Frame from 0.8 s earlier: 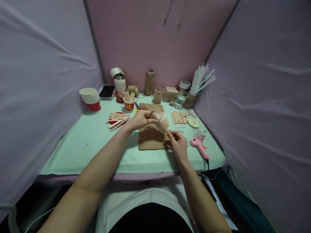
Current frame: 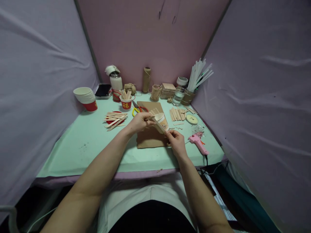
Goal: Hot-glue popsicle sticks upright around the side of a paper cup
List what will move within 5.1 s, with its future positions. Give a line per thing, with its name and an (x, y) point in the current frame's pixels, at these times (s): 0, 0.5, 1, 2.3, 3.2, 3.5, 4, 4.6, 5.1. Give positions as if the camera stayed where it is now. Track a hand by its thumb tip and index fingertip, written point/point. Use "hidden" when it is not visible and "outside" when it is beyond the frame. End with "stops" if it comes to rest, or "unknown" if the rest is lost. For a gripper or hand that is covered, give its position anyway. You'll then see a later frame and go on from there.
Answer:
wooden popsicle stick: (161, 126) (160, 124) (162, 125) (136, 115) (150, 148) (150, 149) (151, 150) (152, 151) (152, 152)
pink hot glue gun: (197, 142) (197, 142) (197, 142) (196, 140) (189, 152) (182, 155) (176, 160) stops
left hand: (157, 123)/(154, 122) (160, 121)/(156, 120) (162, 122)/(157, 121) (140, 116)/(144, 115) (151, 146)/(153, 145) (151, 147)/(153, 146) (152, 150)/(153, 148) (153, 151)/(155, 150) (154, 152)/(155, 150)
right hand: (165, 131)/(166, 135) (168, 129)/(169, 129) (170, 128)/(170, 132) (194, 143)/(200, 139) (192, 158)/(179, 155) (184, 162)/(174, 161) (179, 167)/(170, 167) (180, 168)/(174, 172) (180, 168)/(175, 174)

